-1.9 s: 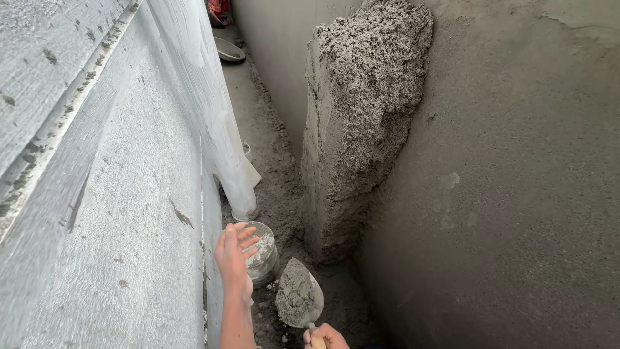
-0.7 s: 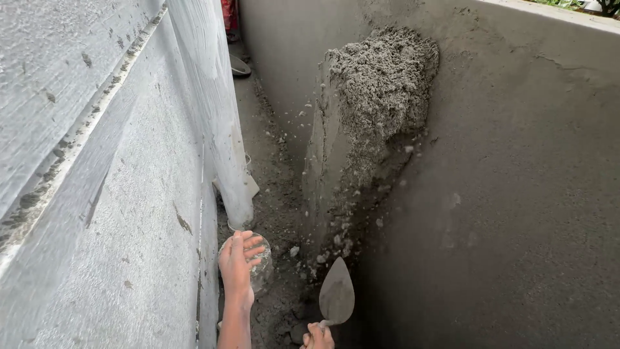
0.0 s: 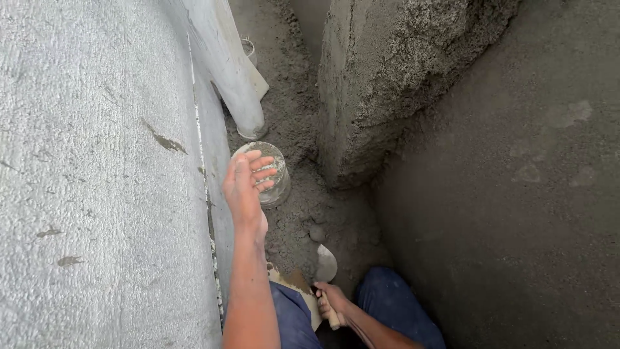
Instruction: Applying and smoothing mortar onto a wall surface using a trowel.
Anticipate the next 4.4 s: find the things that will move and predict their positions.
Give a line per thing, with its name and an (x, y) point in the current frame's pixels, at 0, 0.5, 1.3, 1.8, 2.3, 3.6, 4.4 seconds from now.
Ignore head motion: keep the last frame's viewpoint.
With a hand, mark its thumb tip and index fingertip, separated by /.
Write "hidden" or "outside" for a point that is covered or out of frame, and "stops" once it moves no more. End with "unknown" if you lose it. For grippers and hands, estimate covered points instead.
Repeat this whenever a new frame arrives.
steel trowel with wooden handle: (325, 276) (312, 257) (364, 182) (351, 250) (349, 244) (360, 271) (346, 261)
left hand: (240, 159)/(257, 155) (235, 154)/(252, 150) (243, 161)/(260, 156) (249, 163)/(264, 157) (260, 164)/(276, 159) (265, 155)/(278, 149) (265, 151)/(279, 147)
right hand: (317, 284)/(319, 295) (312, 272)/(314, 280) (328, 200)/(333, 197) (340, 261)/(342, 267) (340, 246)/(342, 257) (350, 282)/(350, 286) (349, 271)/(344, 272)

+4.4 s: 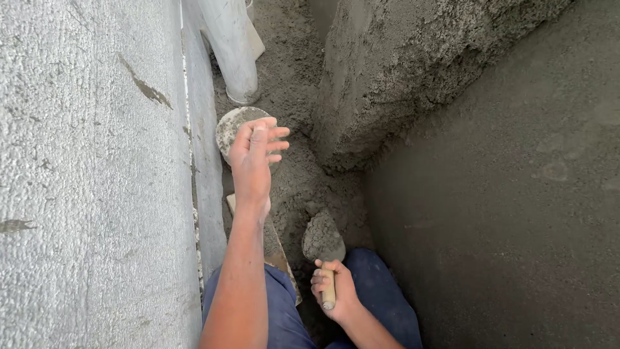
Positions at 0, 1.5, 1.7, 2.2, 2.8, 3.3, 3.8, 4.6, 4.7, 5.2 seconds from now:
steel trowel with wooden handle: (325, 253) (313, 239) (324, 251) (354, 211) (322, 239) (322, 231) (321, 204) (349, 142) (351, 136) (294, 228)
left hand: (260, 126)/(275, 122) (251, 129)/(266, 125) (246, 124)/(262, 120) (236, 122)/(251, 118) (242, 141)/(255, 136) (228, 144)/(244, 139) (223, 138)/(238, 134) (207, 124)/(222, 119) (207, 127)/(222, 120) (220, 139)/(237, 134)
right hand: (325, 264)/(320, 263) (310, 253)/(313, 256) (322, 259)/(317, 261) (341, 228)/(335, 219) (319, 268)/(312, 261) (309, 242)/(310, 248) (307, 211)/(311, 222) (321, 138)/(324, 152) (324, 131)/(322, 145) (280, 253)/(283, 250)

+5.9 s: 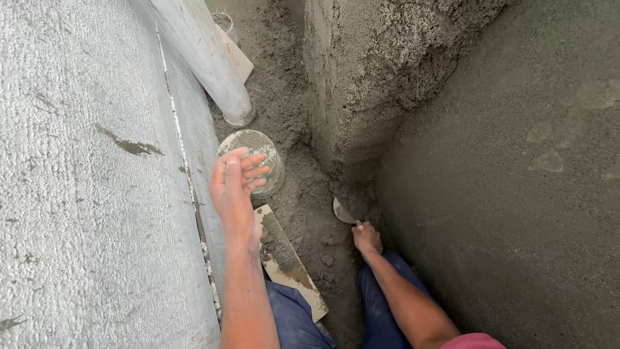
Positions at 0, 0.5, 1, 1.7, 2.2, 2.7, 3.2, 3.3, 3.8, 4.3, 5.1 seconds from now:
steel trowel with wooden handle: (349, 215) (344, 224) (469, 225) (343, 198) (337, 237) (353, 213) (390, 246) (450, 246) (348, 204) (333, 211) (348, 180)
left hand: (233, 158)/(245, 152) (242, 132)/(254, 125) (241, 128)/(253, 122) (242, 129)/(253, 123) (245, 139)/(257, 132) (251, 124)/(264, 120) (249, 121)/(259, 115) (250, 121)/(261, 116) (249, 124)/(261, 118) (263, 130)/(274, 126) (250, 115)/(260, 109)
right hand: (352, 228)/(360, 228) (338, 231)/(338, 236) (385, 255)/(398, 224) (322, 221)/(331, 214) (333, 240)/(332, 251) (350, 227)/(343, 225) (422, 253)/(431, 266) (457, 263)/(468, 262) (333, 232)/(336, 223) (334, 208)/(332, 220) (346, 220)/(330, 208)

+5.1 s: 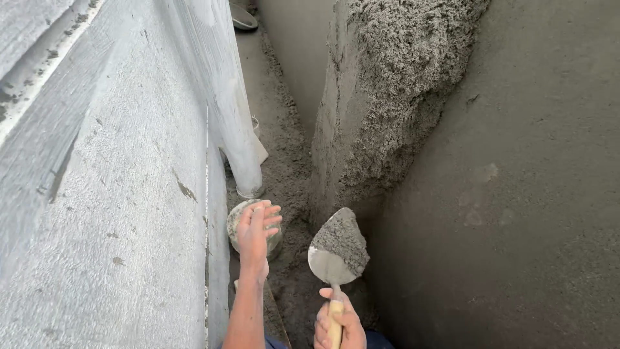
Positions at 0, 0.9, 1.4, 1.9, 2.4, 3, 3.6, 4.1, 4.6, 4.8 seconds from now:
steel trowel with wooden handle: (337, 269) (328, 281) (318, 249) (341, 186) (373, 175) (324, 210) (351, 176) (340, 222) (361, 219) (354, 201)
left hand: (259, 207)/(268, 203) (332, 148)/(317, 144) (322, 138)/(309, 142) (296, 115)/(303, 139) (305, 119)/(321, 148) (288, 176)/(302, 182) (269, 219)/(274, 232) (210, 225)/(223, 230) (256, 213)/(273, 204) (293, 183)/(314, 170)
right hand: (333, 310)/(319, 297) (300, 302)/(305, 295) (318, 253)/(309, 263) (345, 190)/(336, 200) (373, 188)/(361, 201) (327, 211)/(318, 221) (348, 184)/(336, 196) (343, 224)/(336, 231) (359, 234)/(343, 248) (346, 224)/(337, 232)

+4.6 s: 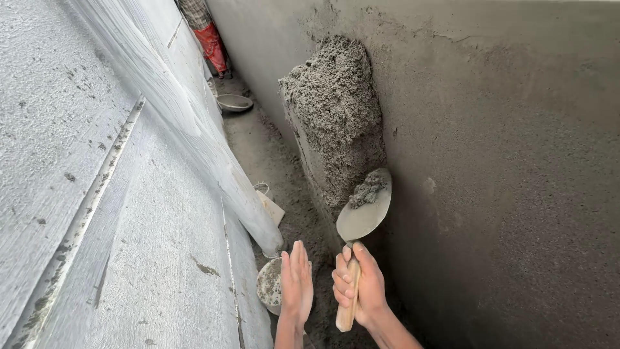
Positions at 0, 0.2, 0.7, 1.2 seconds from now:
steel trowel with wooden handle: (356, 228) (353, 216) (371, 208) (410, 334)
left hand: (281, 253)/(295, 242) (295, 218)/(313, 203) (347, 180)/(321, 170) (323, 221)/(311, 217)
right hand: (360, 241)/(350, 257) (353, 237)/(349, 246) (368, 229)/(373, 234) (403, 342)/outside

